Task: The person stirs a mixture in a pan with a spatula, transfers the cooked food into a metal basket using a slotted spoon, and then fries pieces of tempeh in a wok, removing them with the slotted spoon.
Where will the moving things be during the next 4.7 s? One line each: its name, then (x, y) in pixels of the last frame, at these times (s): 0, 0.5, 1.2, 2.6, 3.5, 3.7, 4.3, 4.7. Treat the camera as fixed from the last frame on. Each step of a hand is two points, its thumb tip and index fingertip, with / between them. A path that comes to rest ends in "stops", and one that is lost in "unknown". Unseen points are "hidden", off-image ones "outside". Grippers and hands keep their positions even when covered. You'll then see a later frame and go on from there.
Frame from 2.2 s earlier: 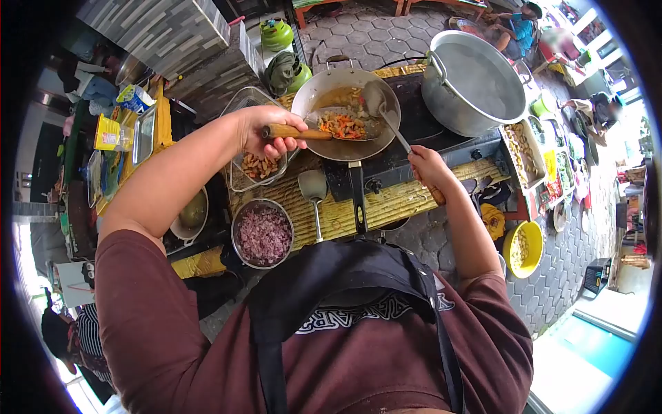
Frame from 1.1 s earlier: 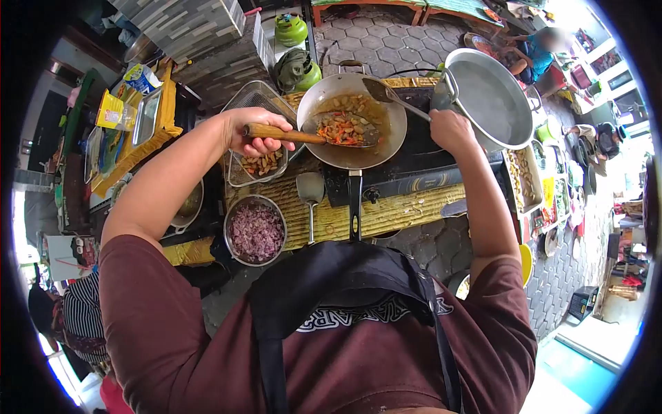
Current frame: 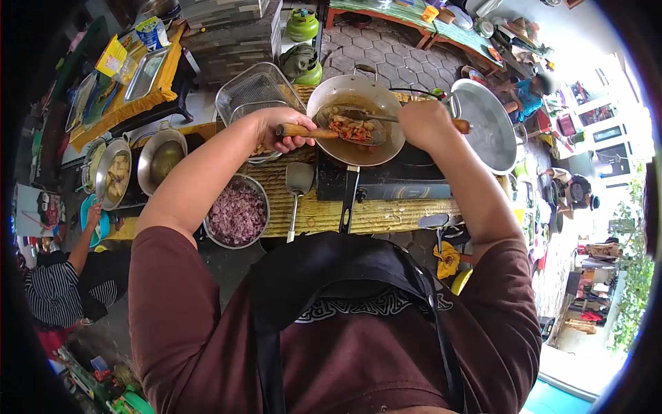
slotted spoon with wooden handle: (341, 131) (332, 125) (339, 123) (334, 121) (339, 117) (332, 110) (336, 123) (341, 131)
metal spatula with wooden handle: (387, 119) (415, 116) (400, 101) (417, 135) (431, 135) (421, 145) (414, 156) (436, 135)
left hand: (314, 128)/(313, 144) (308, 115)/(299, 131) (309, 116)/(305, 131) (304, 123)/(293, 130) (301, 137)/(302, 145) (290, 127)/(280, 132) (282, 131)/(278, 134) (287, 136)/(290, 146)
right hand: (413, 128)/(411, 125) (430, 122)/(431, 121) (415, 112)/(416, 109) (437, 147)/(436, 146) (459, 162)/(454, 157) (457, 167)/(448, 160) (443, 167)/(438, 163) (469, 149)/(457, 142)

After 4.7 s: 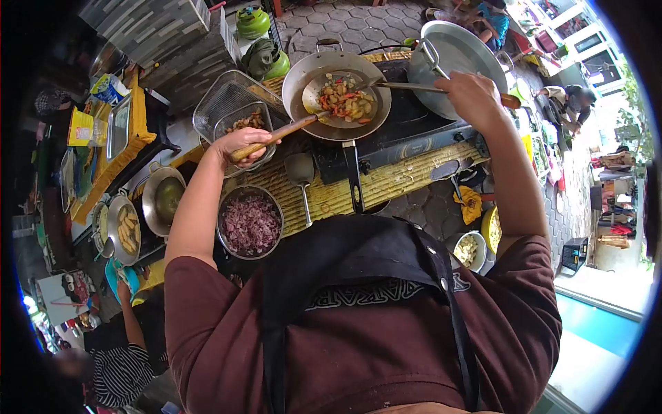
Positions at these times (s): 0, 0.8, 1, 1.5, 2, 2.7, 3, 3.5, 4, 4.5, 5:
slotted spoon with wooden handle: (322, 113) (306, 101) (318, 112) (332, 111) (306, 97) (321, 110) (333, 105) (323, 79) (314, 86) (315, 107) (325, 116)
metal spatula with wooden handle: (419, 87) (420, 111) (417, 114) (433, 94) (408, 109) (393, 112) (411, 103) (404, 125) (381, 121) (389, 126) (423, 111)
left hand: (270, 136)/(277, 145) (260, 129)/(253, 137) (272, 136)/(264, 144) (283, 139)/(293, 148) (275, 136)/(273, 144) (293, 131)/(293, 141) (297, 132)/(307, 140) (280, 124)/(293, 129) (272, 132)/(282, 136) (279, 144)/(273, 153) (292, 153)/(287, 160)
right hand: (457, 93)/(443, 88) (454, 110)/(447, 110) (453, 114)/(445, 112) (467, 111)/(456, 101) (432, 130)/(430, 124) (415, 135)/(411, 125) (432, 131)/(429, 120) (429, 143)/(424, 135) (409, 132)/(406, 127) (418, 136)/(417, 134) (458, 116)/(452, 115)

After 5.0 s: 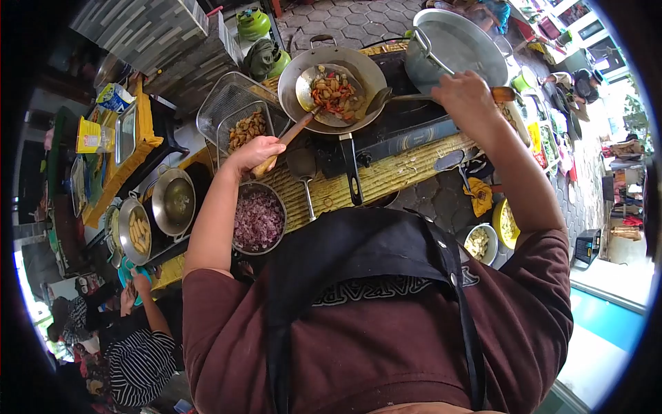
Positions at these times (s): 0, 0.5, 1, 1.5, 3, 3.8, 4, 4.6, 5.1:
slotted spoon with wooden handle: (317, 110) (330, 113) (301, 75) (299, 99) (316, 105) (307, 93) (284, 115) (302, 114) (316, 112)
metal spatula with wooden handle: (412, 97) (417, 73) (385, 99) (367, 112) hidden hidden hidden hidden (346, 112)
left hand: (286, 148)/(282, 155) (292, 144)/(302, 151) (270, 138)/(282, 137) (308, 150)/(309, 160) (300, 246)/(301, 249) (284, 301)/(291, 301) (297, 308)/(304, 307) (302, 310)/(305, 310) (274, 282)/(278, 280)
right hand: (449, 100)/(442, 100) (458, 91)/(447, 83) (405, 116)/(404, 108) (387, 126)/(384, 113) (345, 134)/(351, 138) (330, 106)/(332, 114) (283, 126)/(301, 137) (259, 139)/(269, 145) (338, 127)/(337, 130)

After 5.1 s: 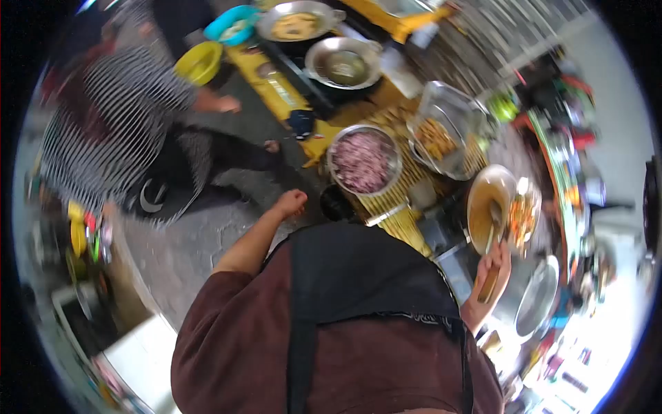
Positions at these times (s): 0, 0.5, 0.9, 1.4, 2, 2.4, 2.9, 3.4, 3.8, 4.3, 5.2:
slotted spoon with wooden handle: (513, 228) (504, 225) (545, 215) (540, 212) (552, 228) (510, 232) (507, 228) (519, 230) (525, 202) (504, 150) (511, 151)
small wire mesh basket: (435, 141) (435, 141) (437, 138) (453, 124) (466, 120) (461, 122) (460, 128) (458, 128) (457, 131) (465, 134) (468, 134)
left hand: (308, 196)/(308, 199) (427, 148)/(415, 153) (424, 147)/(423, 153) (432, 137)/(430, 137) (436, 128)/(436, 133) (435, 130)/(435, 133) (433, 135)/(433, 138) (428, 136)/(428, 140) (429, 136)/(430, 139) (442, 134)/(438, 138) (439, 140)/(438, 143)
right hand: (506, 246)/(502, 244) (495, 253)/(490, 256) (521, 254)/(518, 249) (516, 257)/(514, 252) (528, 265)/(524, 259) (495, 264)/(492, 264) (493, 260)/(490, 261) (500, 260)/(497, 264) (500, 246)/(500, 245) (485, 210)/(496, 206) (491, 204)/(506, 201)

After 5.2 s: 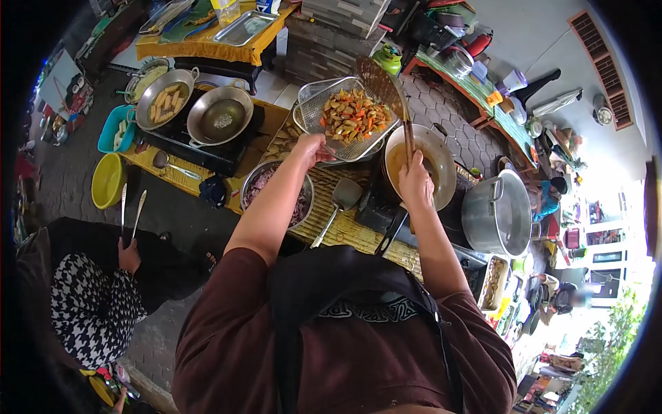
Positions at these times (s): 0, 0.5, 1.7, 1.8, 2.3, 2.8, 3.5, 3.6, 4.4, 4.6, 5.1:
slotted spoon with wooden handle: (396, 107) (394, 109) (373, 121) (364, 120) (332, 130) (329, 117) (329, 107) (327, 105) (333, 106) (336, 104) (337, 101)
metal spatula with wooden handle: (436, 197) (436, 197) (436, 197) (436, 197) (433, 198) (443, 196) (362, 151) (363, 149) (372, 149) (372, 136) (367, 152)
small wire mesh basket: (349, 117) (345, 116) (350, 135) stops
left hand: (324, 140)/(326, 143) (324, 141)/(325, 144) (359, 172)/(367, 193) (362, 176)/(367, 187) (316, 176)/(310, 178) (311, 163)/(305, 166) (313, 157)/(307, 158) (311, 155)/(305, 156) (310, 150)/(305, 151) (311, 149)/(306, 149) (312, 147)/(305, 142)
right hand: (405, 167)/(419, 155) (405, 169)/(418, 157) (367, 157)/(359, 160) (360, 156)/(351, 160) (440, 236)/(455, 227) (439, 241)/(436, 246) (371, 193)/(380, 192) (372, 195)/(380, 194) (385, 189)/(392, 186) (385, 181)/(392, 178) (379, 193)/(387, 188)

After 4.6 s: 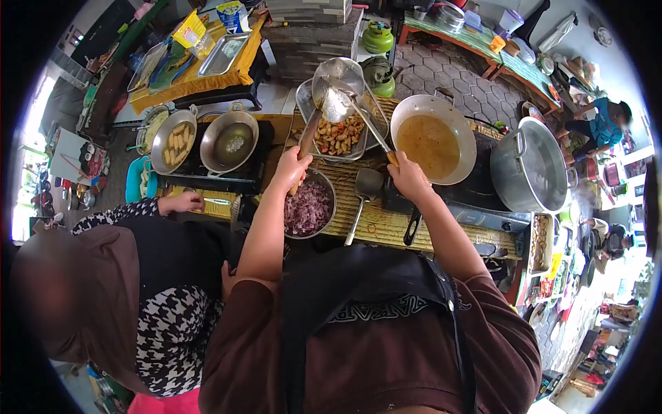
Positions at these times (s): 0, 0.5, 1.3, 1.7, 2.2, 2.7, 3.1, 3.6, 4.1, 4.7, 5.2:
slotted spoon with wooden handle: (323, 106) (322, 102) (323, 97) (316, 88) (374, 82) (415, 138) (343, 122) (326, 133) (230, 166) (139, 273) (117, 216)
metal spatula with wooden handle: (369, 125) (371, 141) (376, 147) (387, 153) (475, 168) (460, 180) (444, 168) (445, 170) (413, 176) (153, 204) (157, 157)
left hand: (312, 157)/(307, 157) (311, 155)/(305, 151) (315, 157)/(309, 155) (314, 152)/(310, 157) (361, 153)/(358, 155) (399, 182)/(397, 184) (353, 164)/(356, 168) (337, 160)/(339, 164) (240, 221)/(250, 217) (157, 298)/(161, 296) (124, 245)/(127, 245)
right hand: (393, 168)/(400, 163) (392, 181)/(400, 174) (394, 186)/(400, 180) (404, 202)/(407, 195) (463, 216)/(458, 211) (449, 217)/(457, 215) (450, 212)/(458, 199) (452, 211)/(459, 201) (417, 209)/(409, 205) (179, 209)/(184, 211) (169, 168)/(172, 171)

